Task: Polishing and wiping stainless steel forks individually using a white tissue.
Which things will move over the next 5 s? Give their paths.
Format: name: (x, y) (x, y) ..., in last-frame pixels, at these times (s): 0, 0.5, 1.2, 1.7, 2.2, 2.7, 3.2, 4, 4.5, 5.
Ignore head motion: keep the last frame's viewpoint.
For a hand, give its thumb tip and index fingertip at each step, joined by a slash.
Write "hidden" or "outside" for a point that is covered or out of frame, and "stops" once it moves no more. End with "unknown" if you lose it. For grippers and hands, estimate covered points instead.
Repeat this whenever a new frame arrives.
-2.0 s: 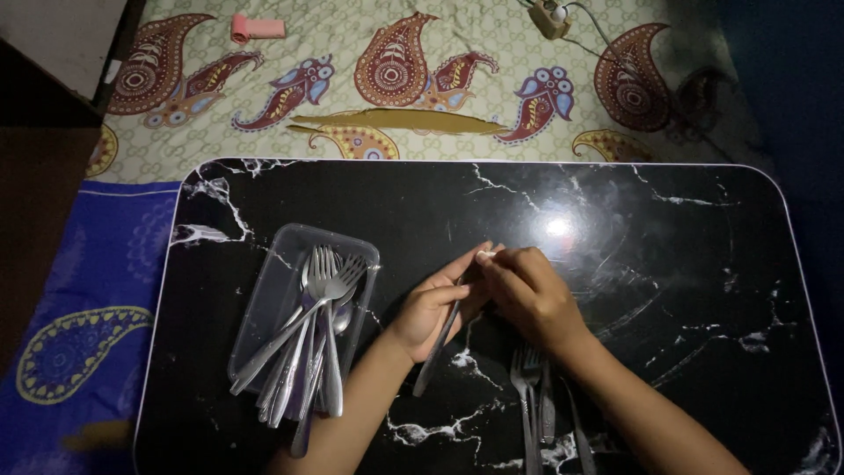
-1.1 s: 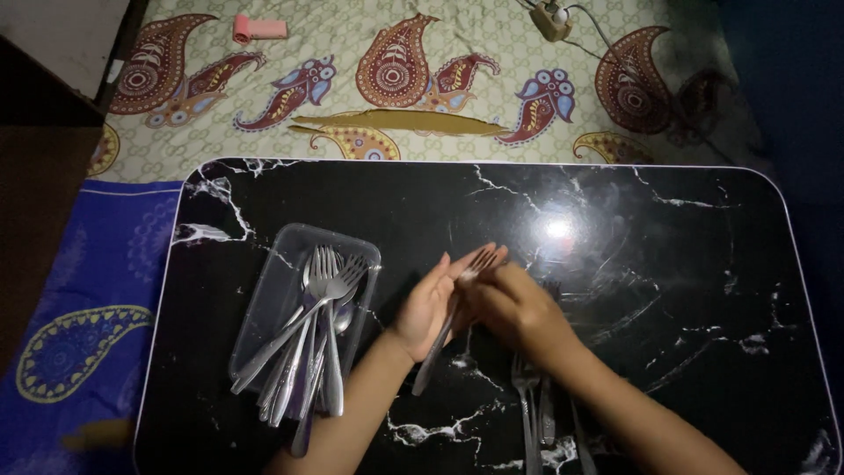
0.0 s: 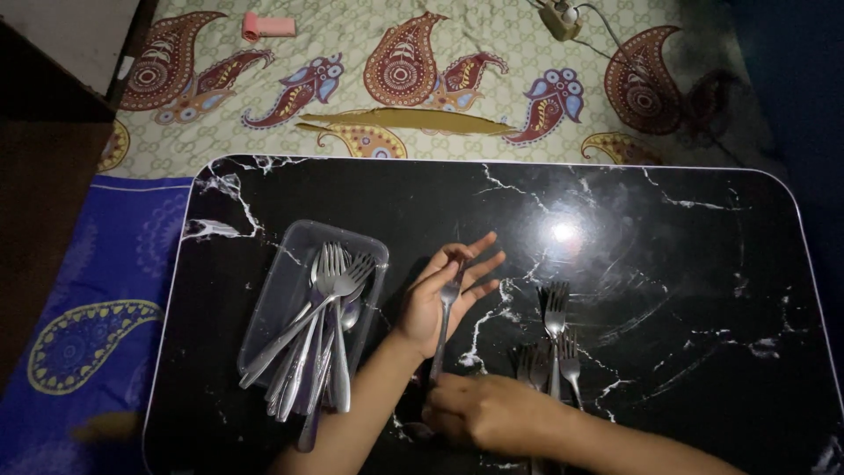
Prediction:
white tissue: hidden (458, 298) (544, 274) (577, 286) (565, 299) (560, 294) (555, 292) (555, 280) (501, 295) (516, 285)
stainless steel fork: (443, 330) (445, 336) (579, 351) hidden hidden hidden hidden hidden hidden hidden
steel fork with patterned handle: (531, 423) (531, 423) (531, 423) (531, 423) (531, 423) (531, 423) (524, 413) (489, 341) (469, 337) (505, 358)
left hand: (456, 261)/(467, 253) (440, 252)/(497, 265) (504, 326)/(532, 305) (379, 273)/(380, 248) (357, 251)/(339, 213) (486, 356)/(470, 324) (528, 366)/(507, 349) (488, 278)/(487, 279) (493, 281)/(500, 276) (519, 334)/(529, 290)
right hand: (444, 431)/(441, 418) (469, 336)/(457, 313) (556, 295)/(547, 273) (588, 297)/(584, 284) (571, 308)/(573, 299) (566, 304)/(567, 294) (565, 301)/(564, 289) (566, 293)/(562, 273) (530, 321)/(513, 297) (531, 301)/(523, 285)

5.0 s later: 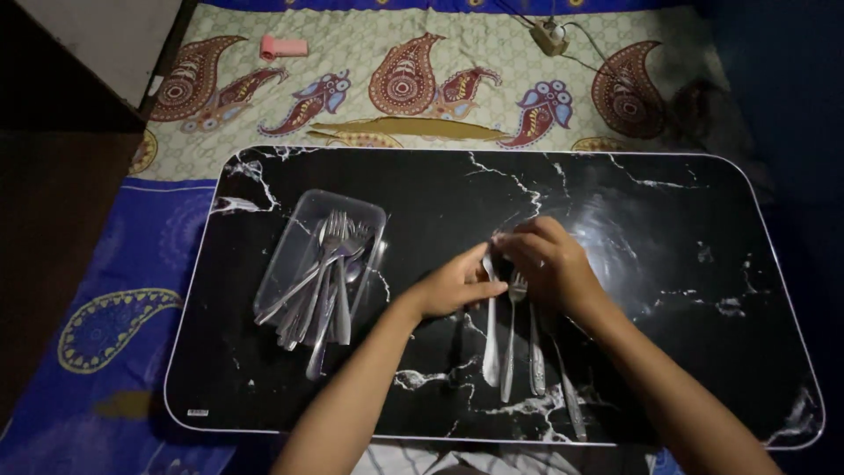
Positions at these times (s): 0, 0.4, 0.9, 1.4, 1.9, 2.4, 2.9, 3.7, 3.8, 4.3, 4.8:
white tissue: (497, 239) (485, 242) (474, 253) (488, 227) (498, 222) (488, 228) (483, 241) (500, 224) (487, 236) (488, 238) (485, 244)
steel fork with patterned handle: (492, 314) (531, 319) (467, 275) (488, 307) (474, 302) (472, 297) stops
left hand: (503, 287)/(512, 252) (488, 265)/(500, 268) (473, 246)/(494, 250) (485, 270)/(499, 247) (482, 274)/(494, 262) (482, 268)/(499, 249) (482, 270)/(498, 254) (482, 272)/(495, 265) (482, 275)/(497, 260) (483, 276)/(501, 259) (482, 277)/(502, 254)
right hand: (510, 253)/(502, 237) (492, 258)/(489, 240) (488, 278)/(477, 257) (499, 254)/(491, 225) (510, 246)/(501, 220) (497, 250)/(490, 230) (495, 264)/(484, 242) (511, 243)/(500, 221) (498, 258)/(487, 235) (494, 262)/(493, 244) (491, 265)/(495, 251)

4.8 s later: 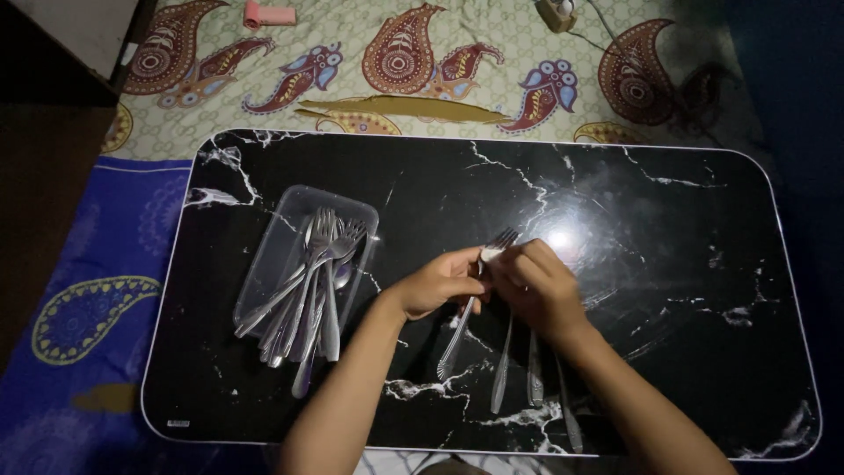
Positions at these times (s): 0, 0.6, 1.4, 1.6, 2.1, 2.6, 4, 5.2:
white tissue: (491, 255) (503, 243) (492, 247) (491, 247) (459, 272) (448, 287) (450, 322) (438, 324)
steel fork with patterned handle: (468, 306) (467, 304) (466, 298) (465, 295) (437, 307) (437, 298) (452, 298) (443, 296)
left hand: (486, 288)/(507, 262) (487, 287)/(509, 260) (476, 250)/(497, 264) (477, 249)/(498, 254) (472, 235)/(503, 236) (439, 217)/(460, 214) (444, 224)/(463, 226) (440, 224)/(461, 213)
right hand: (496, 278)/(502, 264) (508, 264)/(514, 253) (501, 268)/(497, 248) (494, 273)/(491, 253) (468, 306)/(455, 285) (468, 321)/(451, 303) (466, 345)/(448, 327) (456, 347)/(442, 331)

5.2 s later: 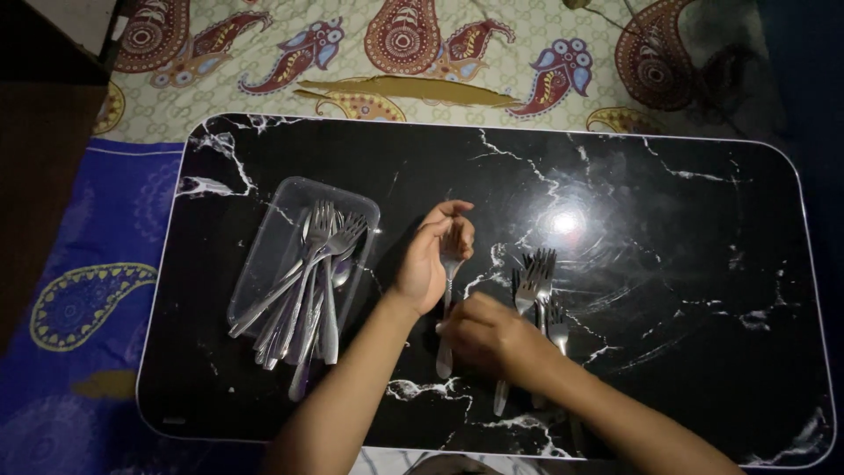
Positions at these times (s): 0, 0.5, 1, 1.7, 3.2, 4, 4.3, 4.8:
white tissue: (443, 326) (444, 337) (471, 303) (510, 251) (502, 257) (509, 277) stops
steel fork with patterned handle: (448, 297) (451, 296) (453, 294) (467, 313) (465, 318) (457, 318) stops
left hand: (447, 222)/(470, 210) (448, 222)/(465, 224) (444, 213)/(482, 219) (496, 275)/(533, 239) (478, 304)/(524, 244) (496, 264)/(495, 260) (501, 267)/(499, 263) (494, 271)/(499, 257)
right hand: (460, 351)/(446, 333) (460, 360)/(446, 342) (461, 373)/(450, 363) (511, 271)/(511, 251) (509, 286)/(508, 269) (524, 273)/(524, 262) (519, 281)/(523, 261) (528, 291)/(512, 265)

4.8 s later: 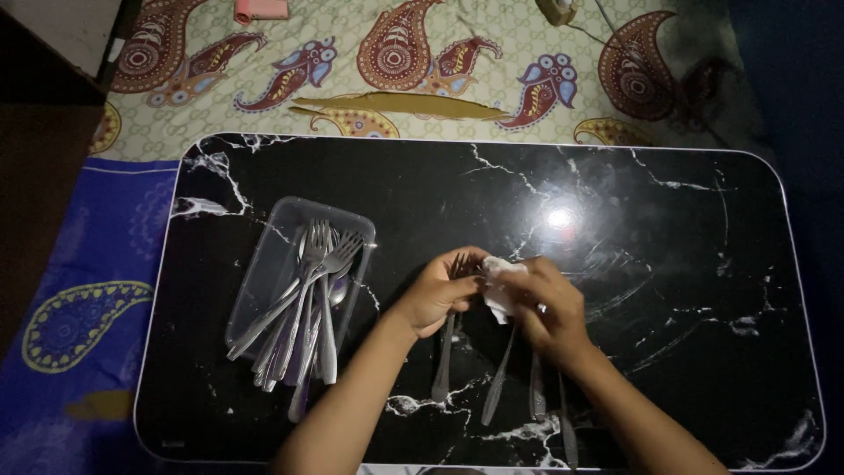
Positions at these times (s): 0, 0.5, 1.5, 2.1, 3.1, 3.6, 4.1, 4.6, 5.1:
white tissue: (501, 286) (503, 285) (507, 270) (504, 274) (490, 255) (515, 250) (511, 255) (500, 256) (506, 250)
steel fork with patterned handle: (448, 327) (450, 326) (477, 312) (489, 307) (479, 296) (490, 302) (489, 303) (483, 301) (483, 296)
left hand: (486, 279)/(490, 265) (491, 278)/(493, 262) (478, 267)/(483, 225) (474, 267)/(490, 235) (485, 282)/(494, 230) (494, 311)/(505, 233) (493, 314)/(508, 238) (477, 302)/(500, 233) (466, 266)/(501, 233)
right hand: (519, 298)/(503, 273) (518, 278)/(511, 256) (518, 277)/(521, 259) (512, 294)/(497, 268) (503, 297)/(489, 267) (529, 272)/(515, 238) (518, 269)/(511, 243) (504, 277)/(502, 252) (512, 271)/(507, 249)

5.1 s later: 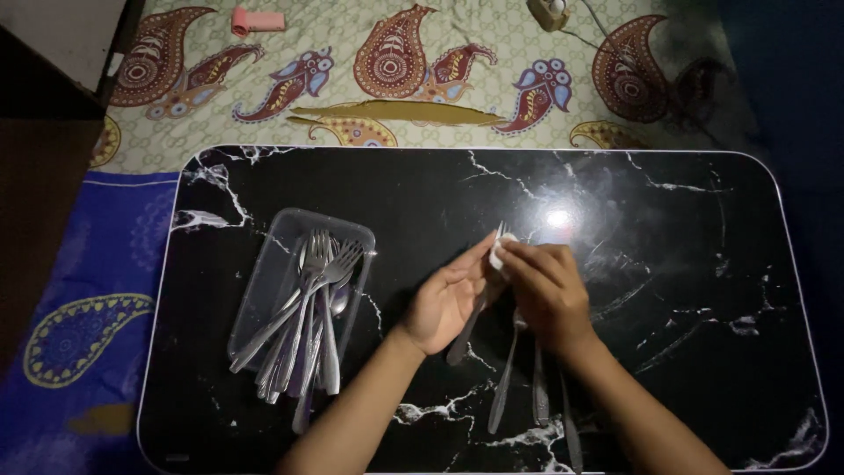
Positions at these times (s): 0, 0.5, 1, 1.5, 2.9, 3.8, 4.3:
white tissue: (501, 252) (501, 257) (490, 264) (465, 298) (462, 323) (490, 270) (508, 257)
steel fork with patterned handle: (480, 298) (480, 303) (477, 293) (469, 277) (473, 278) (482, 287) (481, 311)
left hand: (462, 269)/(496, 236) (453, 265)/(496, 240) (439, 258)/(488, 234) (412, 238)/(473, 221) (411, 234)/(478, 225) (438, 245)/(495, 238) (485, 320)/(510, 253)
right hand: (507, 273)/(502, 251) (504, 275)/(503, 259) (495, 282)/(490, 265) (475, 332)/(457, 311) (481, 355)/(468, 340) (499, 299)/(501, 284) (512, 280)/(513, 255)

